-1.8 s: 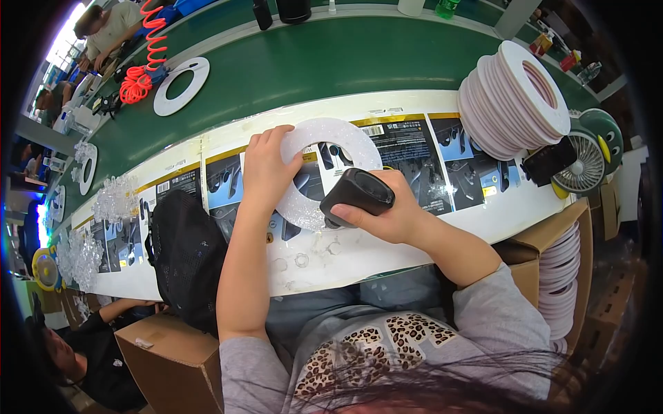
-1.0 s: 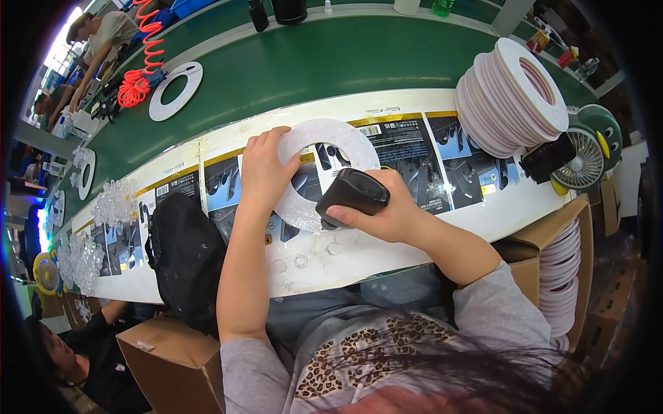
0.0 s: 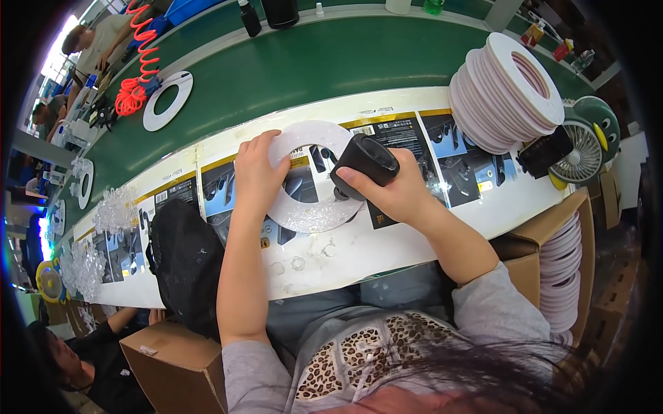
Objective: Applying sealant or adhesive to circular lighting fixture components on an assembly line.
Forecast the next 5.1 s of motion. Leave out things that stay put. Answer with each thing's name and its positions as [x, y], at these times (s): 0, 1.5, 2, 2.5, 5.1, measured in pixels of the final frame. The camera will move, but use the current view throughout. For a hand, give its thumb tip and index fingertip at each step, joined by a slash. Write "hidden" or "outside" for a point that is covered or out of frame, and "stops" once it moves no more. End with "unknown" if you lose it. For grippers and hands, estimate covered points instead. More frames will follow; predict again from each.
white plastic ring: [314, 176] [313, 176] [312, 177] [311, 176] [302, 183]
black glue bottle with nozzle: [364, 168] [362, 177] [360, 178] [360, 175] [378, 146]
right hand: [343, 177]/[350, 172] [342, 191]/[349, 182] [340, 192]/[347, 182] [340, 191]/[347, 180] [355, 153]/[363, 151]

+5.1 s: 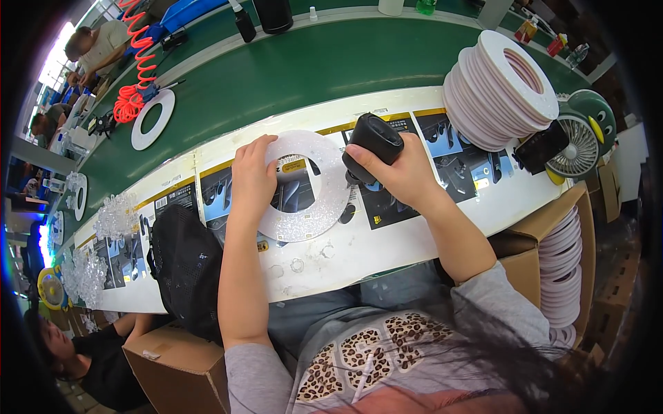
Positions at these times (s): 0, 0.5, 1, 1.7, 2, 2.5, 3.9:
black glue bottle with nozzle: [372, 147] [373, 147] [365, 153] [363, 155] [363, 156] [355, 169] [372, 145]
right hand: [350, 155]/[357, 153] [351, 155]/[360, 152] [345, 165]/[355, 161] [343, 167]/[352, 163] [342, 168]/[351, 163] [336, 182]/[343, 176] [349, 155]/[357, 152]

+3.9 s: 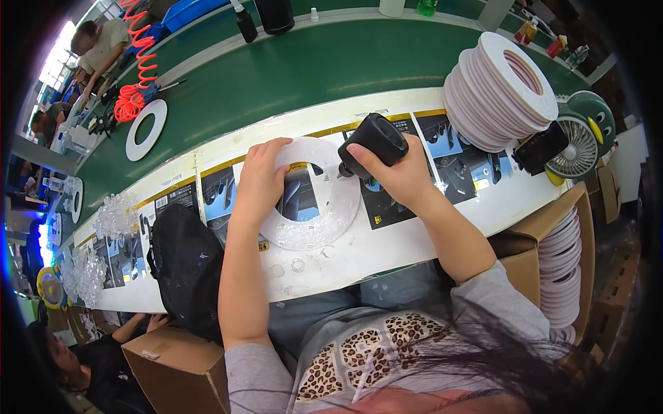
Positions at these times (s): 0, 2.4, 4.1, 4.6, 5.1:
black glue bottle with nozzle: [373, 145] [380, 131] [375, 129] [364, 141] [364, 141]
right hand: [350, 155]/[358, 152] [360, 135]/[367, 136] [356, 134]/[362, 135] [344, 151]/[351, 144] [343, 151]/[351, 144]

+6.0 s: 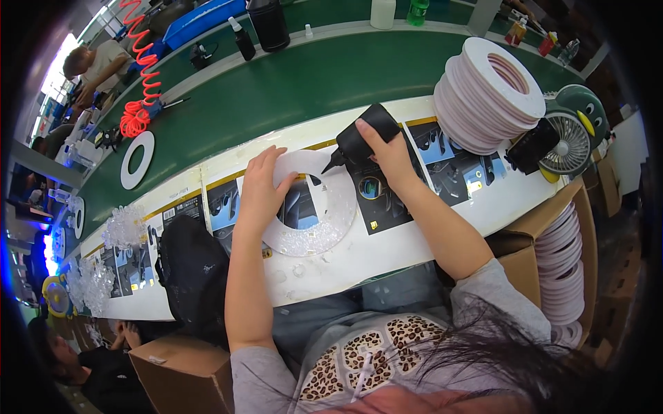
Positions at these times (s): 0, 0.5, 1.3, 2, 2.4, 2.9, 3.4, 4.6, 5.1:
white plastic ring: [306, 203] [310, 207] [272, 111] [280, 132] stops
black glue bottle with nozzle: [366, 136] [379, 116] [381, 111] [339, 134] [308, 151] [279, 131] [279, 135] [282, 138] [285, 137]
left hand: [287, 174]/[282, 150] [292, 175]/[273, 143] [280, 169]/[275, 135] [339, 161]/[316, 128] [339, 159]/[321, 138] [287, 134]/[274, 127] [294, 137]/[275, 128] [297, 139]/[279, 132] [298, 139]/[283, 132]
right hand: [358, 124]/[359, 127] [395, 98]/[384, 123] [405, 98]/[389, 116] [366, 116]/[342, 135] [340, 130]/[311, 144] [459, 128]/[456, 122] [525, 141]/[527, 150] [506, 162]/[513, 161] [507, 160]/[512, 161]

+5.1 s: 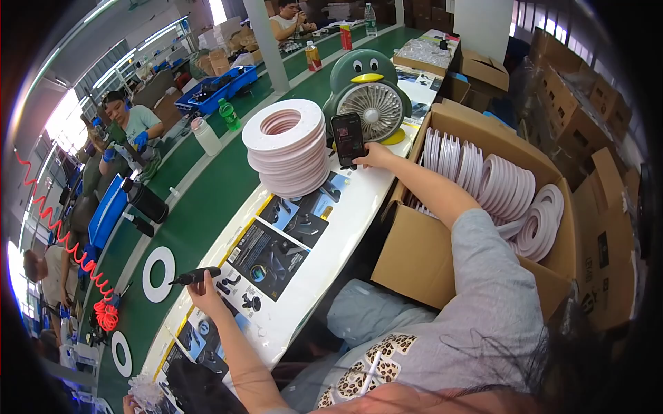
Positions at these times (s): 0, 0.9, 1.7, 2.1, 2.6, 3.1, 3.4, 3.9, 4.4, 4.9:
right hand: [354, 164]/[361, 160] [359, 163]/[364, 159] [356, 158]/[364, 156] [351, 158]/[362, 158] [353, 149]/[364, 157] [352, 144]/[365, 157] [358, 155]/[375, 157] [349, 158]/[362, 148] [347, 157]/[361, 143] [352, 164]/[362, 147]

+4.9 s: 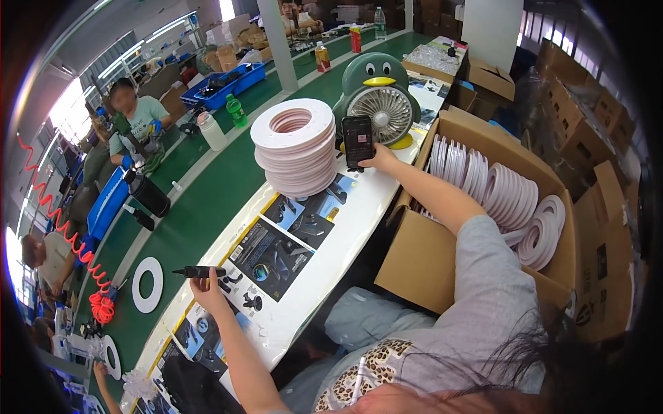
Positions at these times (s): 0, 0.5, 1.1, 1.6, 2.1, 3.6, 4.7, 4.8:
right hand: [360, 165]/[370, 149] [356, 157]/[368, 149] [354, 158]/[368, 148] [365, 157]/[371, 154] [362, 159]/[371, 155] [370, 160]/[374, 153] [351, 152]/[366, 140] [352, 152]/[368, 141]

